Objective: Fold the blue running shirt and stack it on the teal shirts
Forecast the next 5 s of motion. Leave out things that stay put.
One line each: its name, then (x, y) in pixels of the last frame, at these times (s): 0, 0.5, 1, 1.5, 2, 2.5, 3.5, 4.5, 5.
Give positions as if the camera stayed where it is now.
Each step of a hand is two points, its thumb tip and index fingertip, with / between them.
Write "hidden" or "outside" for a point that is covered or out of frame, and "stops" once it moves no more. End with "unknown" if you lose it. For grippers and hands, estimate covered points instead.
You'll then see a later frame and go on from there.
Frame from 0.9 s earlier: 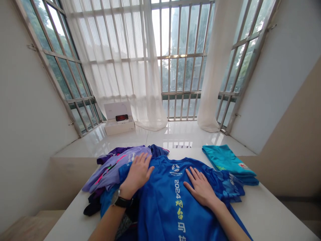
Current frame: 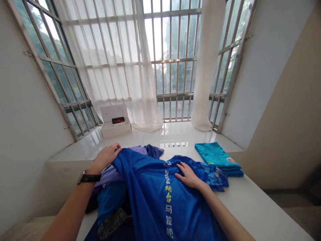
blue running shirt: (169, 193) (167, 195) (171, 183) (170, 196) (170, 197) (170, 195) (168, 191) (170, 195) (170, 196)
left hand: (120, 150)/(120, 151) (179, 167)/(183, 165) (182, 171)/(182, 161) (183, 170)/(181, 160) (184, 171)/(186, 167) (187, 168)/(188, 173) (186, 163)/(189, 163) (179, 156)/(181, 162) (182, 163)/(181, 165)
right hand: (176, 174)/(178, 165) (183, 169)/(179, 161) (216, 160)/(216, 161) (211, 170)/(216, 173) (198, 159)/(201, 164) (194, 161)/(194, 160) (194, 156)/(183, 159) unknown

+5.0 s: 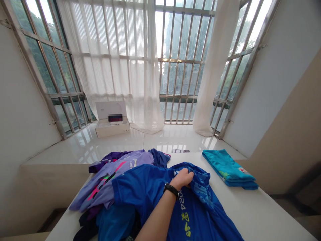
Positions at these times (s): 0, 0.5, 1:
left hand: (196, 173)/(195, 176) (205, 175)/(207, 176) (203, 180)/(198, 170)

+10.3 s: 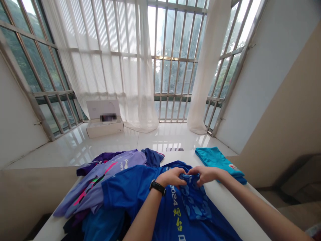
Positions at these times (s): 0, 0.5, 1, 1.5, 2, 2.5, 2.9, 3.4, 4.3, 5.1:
blue running shirt: (177, 212) (178, 213) (179, 215) (179, 214) (179, 209) (181, 207) (180, 199) (180, 199) (182, 200) (183, 200)
left hand: (186, 185)/(188, 179) (178, 182)/(179, 173) (179, 172)/(178, 171) (182, 174)/(174, 164) (175, 180)/(172, 169) (178, 174)/(172, 163) (177, 173)/(174, 163) unknown
right hand: (199, 183)/(190, 177) (198, 168)/(204, 169) (199, 189)/(196, 181) (187, 196)/(185, 179) (184, 181)/(183, 172) (183, 177)/(184, 166) unknown

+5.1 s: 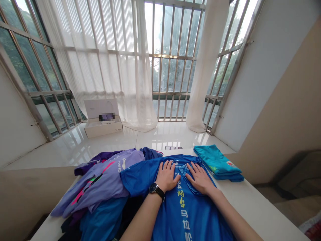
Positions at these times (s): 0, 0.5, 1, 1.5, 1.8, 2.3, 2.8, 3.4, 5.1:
blue running shirt: (182, 198) (181, 199) (181, 201) (180, 199) (181, 200) (181, 200) (182, 198) (182, 198) (184, 210)
left hand: (181, 175)/(176, 164) (182, 180)/(175, 167) (171, 165)/(171, 165) (175, 168)/(172, 159) (176, 184)/(169, 167) (180, 191)/(171, 172) (183, 174)/(184, 166) (188, 173)/(184, 162) (199, 185)/(199, 173)
right hand: (185, 174)/(187, 164) (184, 174)/(186, 164) (185, 175)/(190, 165) (188, 173)/(191, 163) (186, 175)/(188, 165) (188, 170)/(192, 163) (186, 172)/(188, 163) (187, 173)/(189, 164) outside

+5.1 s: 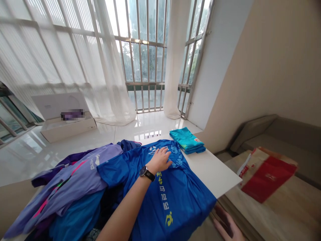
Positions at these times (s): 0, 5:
left hand: (172, 162)/(172, 152) (170, 156)/(166, 147)
right hand: (216, 218)/(214, 208) (201, 174)/(199, 170)

